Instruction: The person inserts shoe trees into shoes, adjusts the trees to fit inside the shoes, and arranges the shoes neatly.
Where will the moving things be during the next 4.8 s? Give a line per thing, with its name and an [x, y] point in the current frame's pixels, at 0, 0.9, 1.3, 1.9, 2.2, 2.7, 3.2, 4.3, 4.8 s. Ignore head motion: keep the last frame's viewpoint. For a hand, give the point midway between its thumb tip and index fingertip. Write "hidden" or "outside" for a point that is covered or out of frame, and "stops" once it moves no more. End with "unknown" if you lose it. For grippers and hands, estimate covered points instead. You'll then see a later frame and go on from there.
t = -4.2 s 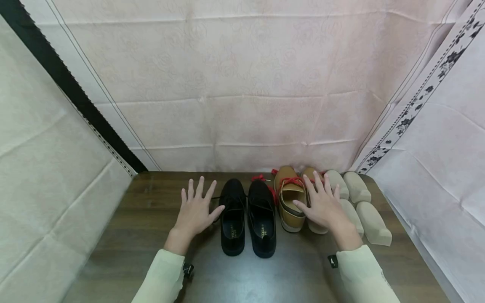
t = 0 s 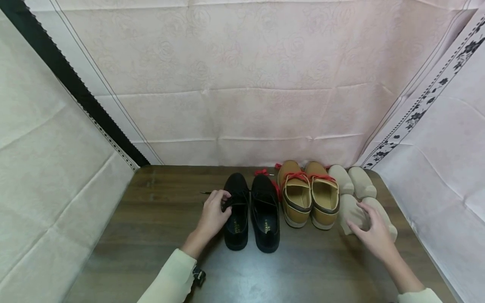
beige foam shoe tree: [352, 212] [351, 213] [351, 212] [351, 212] [350, 212] [350, 211] [351, 212] [356, 201] [359, 195]
right hand: [351, 211] [353, 218] [356, 220] [355, 221] [355, 221] [355, 221] [357, 221] [366, 212] [369, 207]

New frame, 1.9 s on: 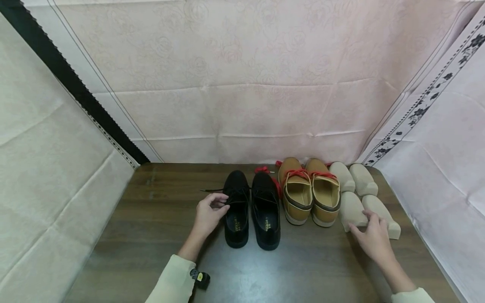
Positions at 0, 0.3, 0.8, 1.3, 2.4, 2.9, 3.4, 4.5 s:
beige foam shoe tree: [352, 210] [352, 210] [352, 210] [353, 211] [358, 200] [361, 194] [351, 187] [315, 182]
right hand: [357, 218] [357, 219] [356, 219] [358, 219] [367, 210] [370, 205] [361, 198] [325, 188]

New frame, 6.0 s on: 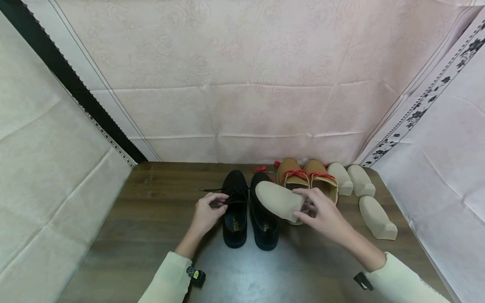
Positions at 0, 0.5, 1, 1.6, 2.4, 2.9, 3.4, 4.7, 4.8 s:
beige foam shoe tree: [279, 200] [272, 206] [264, 212] [259, 218] [253, 220] [248, 218] [244, 217] [237, 215] [237, 215]
right hand: [292, 202] [285, 208] [276, 213] [272, 218] [265, 219] [257, 216] [252, 213] [240, 213] [239, 212]

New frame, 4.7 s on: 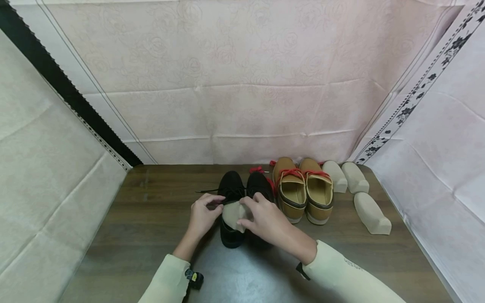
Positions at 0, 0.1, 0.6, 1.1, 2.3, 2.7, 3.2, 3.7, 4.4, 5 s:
right hand: [236, 212] [235, 212] [233, 211] [232, 210] [228, 206] stops

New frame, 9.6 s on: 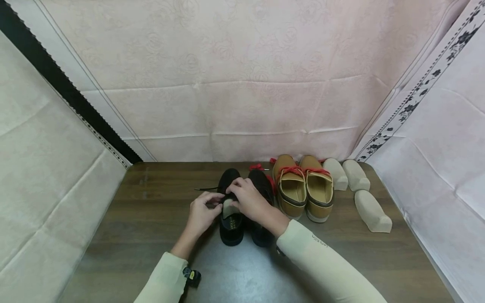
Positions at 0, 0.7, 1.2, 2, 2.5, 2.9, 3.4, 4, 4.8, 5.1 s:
left hand: [221, 201] [221, 201] [221, 200] [221, 199] [221, 199] [220, 195] [228, 189] [246, 190] [254, 191] [253, 193]
right hand: [227, 199] [227, 197] [227, 197] [227, 197] [235, 197] [248, 195] [272, 192] [298, 191] [332, 197] [342, 199]

